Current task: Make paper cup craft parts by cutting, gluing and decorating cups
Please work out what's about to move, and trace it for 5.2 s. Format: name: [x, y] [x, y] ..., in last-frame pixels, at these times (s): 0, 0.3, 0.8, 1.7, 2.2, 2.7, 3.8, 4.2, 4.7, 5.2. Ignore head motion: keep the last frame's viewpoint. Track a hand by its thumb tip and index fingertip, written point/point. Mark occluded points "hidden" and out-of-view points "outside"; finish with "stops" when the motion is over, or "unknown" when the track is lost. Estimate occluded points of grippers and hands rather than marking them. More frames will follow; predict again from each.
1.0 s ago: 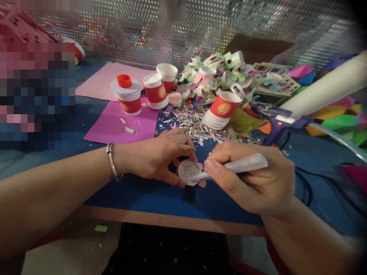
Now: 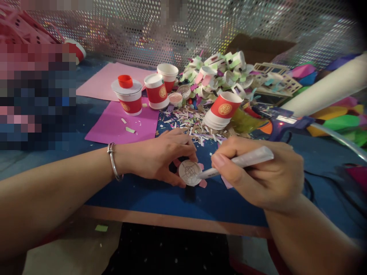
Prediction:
white marker pen: [236, 163] [239, 162] [242, 156] [238, 154] [237, 155] [233, 157] [234, 157] [234, 159] [235, 163] [233, 164]
right hand: [215, 156]/[219, 176] [215, 155]/[220, 176] [219, 149]/[221, 166] [217, 148]/[220, 162] [215, 148]/[218, 160] [210, 149]/[211, 160] [211, 149]/[213, 162] [212, 151]/[214, 163] [211, 153]/[216, 167] [208, 154]/[211, 164]

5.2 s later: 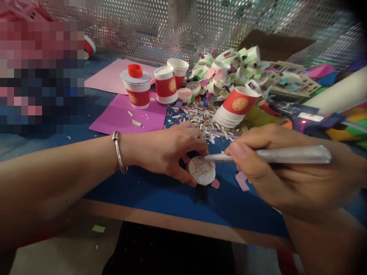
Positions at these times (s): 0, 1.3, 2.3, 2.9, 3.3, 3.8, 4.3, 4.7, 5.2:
white marker pen: [264, 156] [263, 168] [264, 160] [280, 158] [343, 144] [286, 125] [211, 172] [196, 167] [196, 167]
round patterned paper craft piece with tabs: [202, 170] [204, 172] [203, 172] [204, 171] [207, 172] [216, 143] [213, 96] [207, 97] [216, 104]
left hand: [195, 185]/[204, 164] [196, 182]/[203, 165] [195, 184]/[206, 164] [196, 185]/[202, 165] [197, 185]/[214, 165] [200, 164]/[216, 132] [203, 126]/[201, 96] [199, 126]/[197, 98] [209, 130]/[210, 96]
right hand: [228, 145]/[233, 156] [227, 156]/[228, 174] [229, 147]/[232, 166] [241, 143]/[240, 160] [292, 121]/[271, 140] [261, 118]/[256, 129] [212, 161]/[200, 156] [217, 147]/[208, 147] [225, 128]/[216, 129]

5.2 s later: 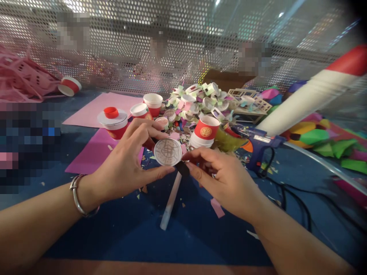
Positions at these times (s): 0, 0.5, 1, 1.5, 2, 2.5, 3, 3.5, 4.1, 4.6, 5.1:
round patterned paper craft piece with tabs: [168, 152] [168, 151] [171, 148] [174, 152] [195, 100] [190, 88] [204, 84] stops
red and white paper cup: [153, 99] [153, 99] [153, 99] [153, 99] [153, 99] [153, 99] [149, 98] [160, 80] [170, 143] [182, 142] [199, 123]
red and white paper cup: [153, 107] [153, 107] [153, 107] [153, 107] [153, 107] [153, 107] [152, 107] [155, 90] [162, 152] [162, 153] [153, 139]
left hand: [172, 168]/[168, 140] [171, 166]/[166, 142] [165, 144]/[160, 134] [169, 153]/[169, 147] [169, 166]/[164, 166] [168, 175]/[168, 176] [169, 176]/[171, 177] [164, 166]/[167, 167] [169, 167]/[169, 128] [168, 172]/[169, 134] [158, 156]/[153, 127]
right hand: [186, 164]/[181, 163] [182, 164]/[180, 163] [186, 159]/[184, 159] [186, 160]/[186, 161] [206, 110]/[209, 115] [194, 86]/[191, 91] [156, 104]/[153, 102] [166, 91]/[165, 91] [177, 162]/[177, 163] [202, 148]/[202, 158] [225, 133]/[223, 145]

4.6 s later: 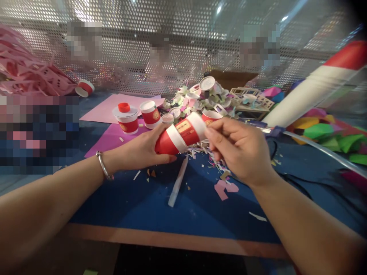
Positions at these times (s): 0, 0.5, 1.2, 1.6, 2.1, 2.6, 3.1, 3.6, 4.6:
white marker pen: [178, 182] [178, 182] [178, 182] [178, 182] [177, 188] [208, 168] stops
red and white paper cup: [188, 131] [204, 115] [184, 133] [172, 132] [173, 139] [180, 157] [182, 171] stops
red and white paper cup: [170, 142] [162, 129] [157, 131] stops
small dark red thread snips: hidden hidden hidden hidden hidden hidden [270, 189] [270, 194] [244, 205]
left hand: [176, 157]/[176, 125] [167, 144]/[162, 118] [186, 149]/[179, 118] [186, 143]/[172, 115] [186, 150]/[172, 116] [192, 168]/[184, 139] [191, 190]/[187, 158] [190, 192]/[184, 160] [192, 189]/[189, 147]
right hand: [206, 131]/[206, 141] [226, 117]/[225, 129] [205, 128]/[207, 140] [194, 147]/[203, 154] [180, 178]/[183, 181] [223, 166]/[217, 161] [264, 190]/[257, 184] [275, 200]/[271, 196] [256, 203]/[248, 203]

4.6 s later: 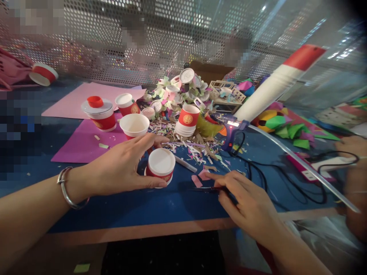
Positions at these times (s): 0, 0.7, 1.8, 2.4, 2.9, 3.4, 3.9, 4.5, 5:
small dark red thread snips: [215, 189] [228, 201] [245, 189] [244, 187] [241, 187] stops
oblong pink paper piece: [197, 181] [197, 181] [181, 188] [179, 190] [178, 191] [181, 187] [173, 168] stops
small pink paper piece: [204, 175] [204, 175] [204, 175] [208, 175] [206, 177] [206, 177] [206, 177] [201, 176] [196, 176]
rounded pink paper piece: [206, 175] [206, 175] [206, 175] [214, 177] [213, 177] [213, 177] [213, 177] [214, 176] [202, 174]
right hand: [223, 188]/[216, 189] [235, 204]/[228, 204] [253, 192]/[247, 190] [250, 192]/[245, 190] stops

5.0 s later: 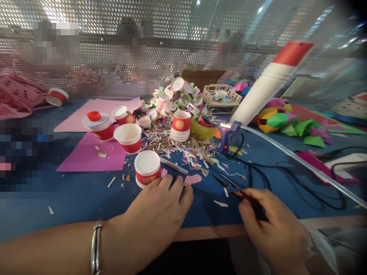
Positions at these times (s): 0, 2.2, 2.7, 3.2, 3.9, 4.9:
red and white paper cup: [148, 169] [148, 169] [148, 169] [148, 169] [148, 169] [162, 142]
small dark red thread snips: [235, 190] [235, 190] [221, 191] [171, 162] [155, 147] [181, 130]
right hand: [246, 196]/[241, 194] [246, 196]/[241, 195] [231, 196]/[226, 195] [185, 172]/[181, 173] [159, 153]/[157, 153] [175, 131]/[180, 143]

